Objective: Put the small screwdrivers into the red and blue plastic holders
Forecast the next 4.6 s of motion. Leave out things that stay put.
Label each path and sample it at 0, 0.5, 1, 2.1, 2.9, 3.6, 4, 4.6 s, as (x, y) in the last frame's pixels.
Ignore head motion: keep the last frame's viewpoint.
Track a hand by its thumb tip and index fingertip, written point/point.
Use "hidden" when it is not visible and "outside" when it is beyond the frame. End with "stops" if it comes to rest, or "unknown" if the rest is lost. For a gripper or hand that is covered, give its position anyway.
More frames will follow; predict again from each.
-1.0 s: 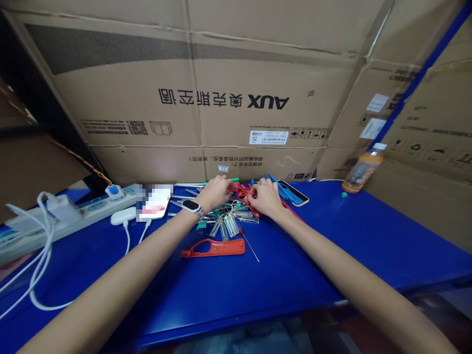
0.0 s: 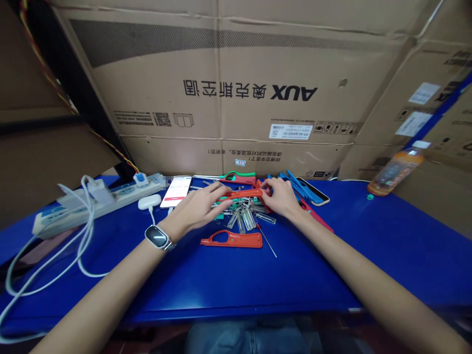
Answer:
red plastic casing half: (236, 240) (236, 230) (242, 239) (240, 242) stops
red plastic casing half: (244, 194) (236, 214) (244, 188) (253, 193) stops
silver metal tube: hidden hidden hidden hidden (214, 210) (190, 223) (173, 233) (171, 236)
clear plastic piece with thin stem: hidden hidden hidden (253, 205) (247, 222) (243, 227) (241, 229) (241, 233)
left hand: (228, 200)/(229, 196) (220, 210)/(216, 211) (236, 244)/(226, 236) (231, 184)/(233, 183) (222, 210)/(224, 212) (232, 234)/(234, 240) (231, 242)/(230, 248) (228, 245)/(229, 252)
right hand: (261, 193)/(261, 195) (244, 235)/(247, 226) (247, 195)/(255, 193) (244, 205)/(249, 204) (239, 224)/(244, 226) (240, 229)/(240, 230) (244, 230)/(238, 224) (244, 234)/(240, 234)

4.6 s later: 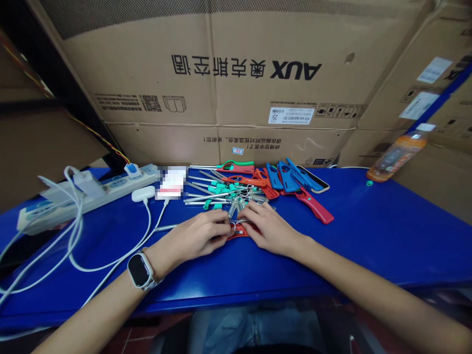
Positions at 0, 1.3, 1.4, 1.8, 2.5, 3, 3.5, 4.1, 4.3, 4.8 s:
clear plastic piece with thin stem: (240, 222) (236, 222) (237, 223) (238, 224) (246, 218) (248, 217) (251, 222) (252, 226) (248, 225) (247, 224)
left hand: (228, 235)/(229, 242) (228, 232)/(229, 240) (230, 233)/(232, 240) (227, 240)/(232, 247) (238, 224)/(239, 218) (239, 218)/(238, 219) (239, 223)/(239, 225) (239, 241)/(241, 226) (239, 236)/(236, 226) (241, 235)/(236, 226)
right hand: (244, 224)/(240, 223) (244, 224)/(238, 225) (244, 224)/(238, 224) (243, 225)/(236, 224) (252, 218)/(250, 220) (251, 220)/(246, 214) (249, 227)/(245, 226) (253, 231)/(250, 225) (251, 229)/(246, 224) (253, 227)/(244, 222)

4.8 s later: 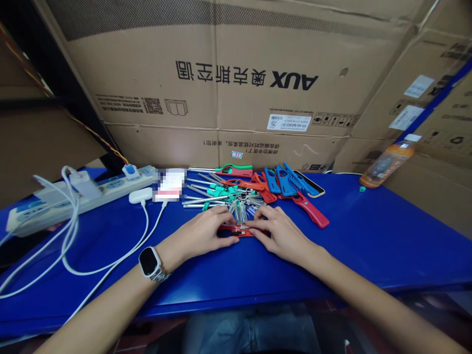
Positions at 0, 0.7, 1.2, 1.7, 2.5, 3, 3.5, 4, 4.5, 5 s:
clear plastic piece with thin stem: (245, 227) (247, 225) (249, 227) (251, 230) (245, 226) (246, 224) (245, 218) (247, 218) (249, 227) (250, 223)
left hand: (239, 239)/(235, 229) (241, 226)/(237, 226) (243, 233)/(239, 231) (239, 242)/(237, 230) (227, 225)/(227, 230) (222, 226)/(223, 231) (221, 224)/(222, 230) (221, 227)/(220, 233) (218, 229)/(221, 233) (218, 232)/(220, 237)
right hand: (251, 231)/(243, 226) (251, 228)/(245, 223) (254, 231)/(247, 226) (254, 233)/(248, 231) (240, 229)/(236, 226) stops

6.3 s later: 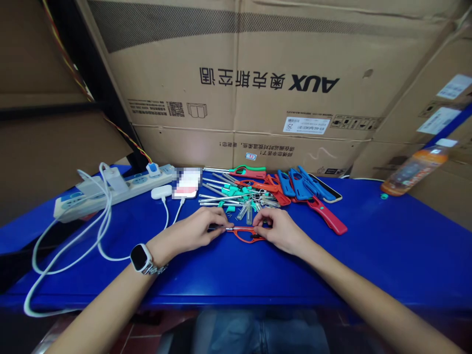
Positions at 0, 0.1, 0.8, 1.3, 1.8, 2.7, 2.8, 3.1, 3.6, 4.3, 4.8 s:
silver metal tube: (220, 229) (220, 229) (220, 229) (221, 227) (178, 232) (182, 230) (182, 230) (189, 229) (192, 229) (190, 229) (187, 229)
left hand: (227, 228)/(235, 232) (227, 229)/(233, 234) (231, 233)/(235, 232) (234, 228)/(236, 227) (235, 231)/(236, 234) (246, 228)/(249, 223) (250, 226)/(252, 221) (260, 224)/(257, 226) (258, 229)/(262, 232) (257, 240)/(259, 234) (245, 229)/(250, 232)
right hand: (258, 229)/(254, 229) (259, 229)/(254, 229) (257, 229)/(253, 229) (257, 228)/(253, 228) (263, 223)/(256, 223) (266, 231)/(263, 230) (266, 230)/(263, 229) (266, 228)/(263, 225) (266, 231)/(263, 228) (268, 232)/(262, 231) (260, 228)/(256, 225)

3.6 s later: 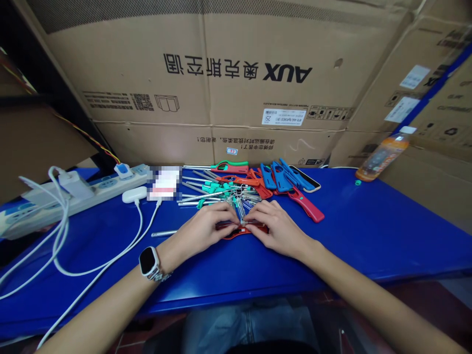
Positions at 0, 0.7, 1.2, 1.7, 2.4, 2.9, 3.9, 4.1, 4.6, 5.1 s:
silver metal tube: (166, 233) (165, 233) (163, 233) (162, 233) (158, 233) (160, 233) (158, 229) (195, 227) stops
left hand: (238, 226)/(242, 228) (237, 237)/(240, 230) (226, 227)/(231, 229) (226, 227)/(229, 229) (216, 230)/(222, 232) (220, 235)/(220, 232) (221, 231)/(225, 225) (202, 206)/(206, 207) (203, 207)/(202, 207) (206, 200)/(211, 196)
right hand: (247, 227)/(244, 224) (249, 227)/(243, 227) (241, 224)/(236, 221) (235, 223)/(234, 226) (239, 222)/(236, 226) (237, 221)/(235, 225) (235, 209)/(232, 212) (228, 205)/(226, 207) (213, 206)/(213, 205) (217, 197)/(218, 202)

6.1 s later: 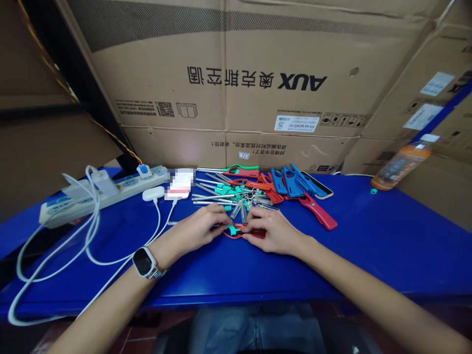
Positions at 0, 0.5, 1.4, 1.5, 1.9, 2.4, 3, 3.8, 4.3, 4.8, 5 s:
red plastic casing half: (250, 232) (251, 230) (246, 233) (246, 234) (239, 234) stops
silver metal tube: (173, 223) (175, 228) hidden hidden hidden (219, 230) (217, 233) hidden hidden hidden hidden
small green plastic trigger: (232, 230) (237, 229) (242, 228) stops
left hand: (228, 226)/(233, 229) (232, 225)/(237, 227) (233, 237)/(232, 239) (234, 237)/(231, 239) (232, 236)/(232, 238) (225, 231)/(233, 235) stops
right hand: (245, 236)/(246, 237) (246, 234)/(246, 233) (241, 229)/(239, 230) (241, 228)/(240, 231) (242, 228)/(241, 230) (243, 229)/(240, 228) (244, 227)/(240, 224) (242, 228)/(243, 226) (243, 227)/(244, 226) stops

